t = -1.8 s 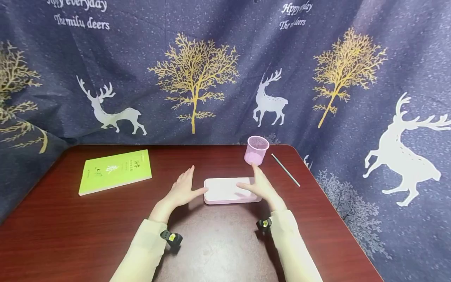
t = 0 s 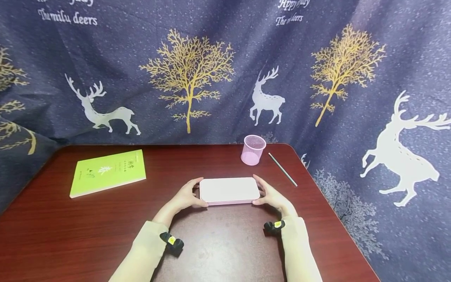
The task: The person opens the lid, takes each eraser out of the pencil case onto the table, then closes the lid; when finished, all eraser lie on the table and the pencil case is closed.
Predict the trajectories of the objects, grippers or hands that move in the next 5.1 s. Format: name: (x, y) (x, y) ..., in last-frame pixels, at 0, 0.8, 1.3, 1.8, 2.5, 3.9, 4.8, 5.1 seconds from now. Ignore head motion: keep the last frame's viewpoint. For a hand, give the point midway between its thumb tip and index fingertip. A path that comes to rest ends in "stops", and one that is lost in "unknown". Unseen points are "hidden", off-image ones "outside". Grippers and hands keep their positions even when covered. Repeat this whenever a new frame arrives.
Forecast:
pink pencil case: (229, 190) (229, 190) (230, 191) (230, 191) (229, 187) (228, 184) stops
left hand: (204, 192) (204, 191) (203, 187) (207, 176) (203, 165) (199, 168) (239, 180) (248, 184)

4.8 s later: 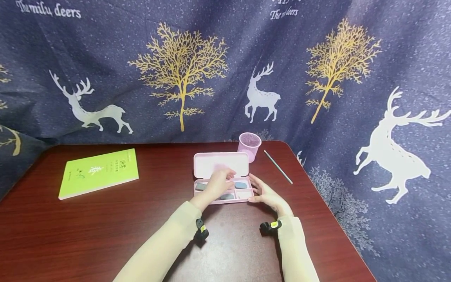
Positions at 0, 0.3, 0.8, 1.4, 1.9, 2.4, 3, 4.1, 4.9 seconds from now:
blue oval eraser: (241, 185) (241, 185) (241, 185) (244, 184) (244, 185) (244, 185) (237, 182) (187, 183) (187, 188)
left hand: (234, 179) (243, 183) (244, 186) (244, 185) (241, 187) (242, 186) (238, 181) (186, 180) (188, 187)

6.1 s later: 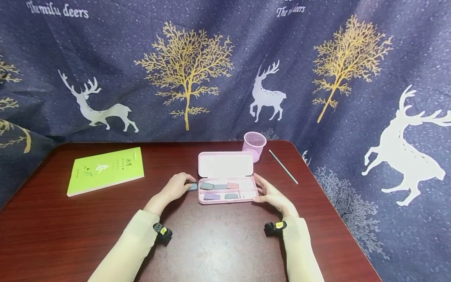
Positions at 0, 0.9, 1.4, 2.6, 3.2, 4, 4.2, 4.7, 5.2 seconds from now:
pink eraser: (233, 186) (233, 186) (233, 186) (235, 185) (235, 185) (234, 184) (232, 182) (215, 177) (194, 177)
left hand: (192, 184) (221, 180) (235, 184) (235, 184) (236, 185) (236, 183) (234, 180) (218, 175) (195, 175)

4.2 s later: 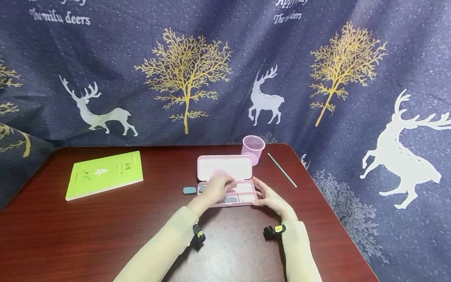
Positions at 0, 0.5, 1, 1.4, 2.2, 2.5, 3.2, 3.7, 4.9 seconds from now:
pink eraser: (231, 185) (213, 180) (193, 181) (178, 185) (176, 191) stops
left hand: (233, 183) (217, 179) (194, 179) (179, 182) (177, 189) (180, 190) (179, 189) (179, 186) (214, 186)

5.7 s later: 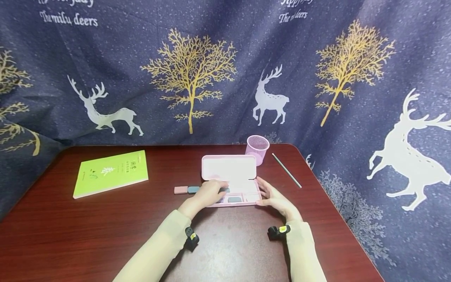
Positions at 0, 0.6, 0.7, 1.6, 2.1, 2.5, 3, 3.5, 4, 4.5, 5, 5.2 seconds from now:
gray-green rectangular eraser: (225, 190) (225, 190) (225, 190) (226, 189) (227, 188) (221, 187) (200, 187) (180, 185) (167, 188) stops
left hand: (227, 190) (227, 188) (227, 188) (226, 189) (228, 186) (222, 187) (201, 186) (180, 182) (168, 186) (169, 190) stops

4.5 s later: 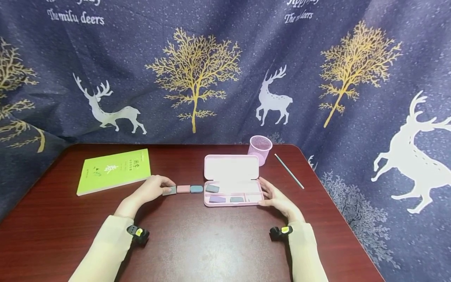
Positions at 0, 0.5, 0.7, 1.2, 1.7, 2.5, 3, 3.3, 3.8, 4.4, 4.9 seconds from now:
left hand: (172, 188) (172, 188) (172, 188) (172, 188) (174, 185) (201, 184) (213, 187) stops

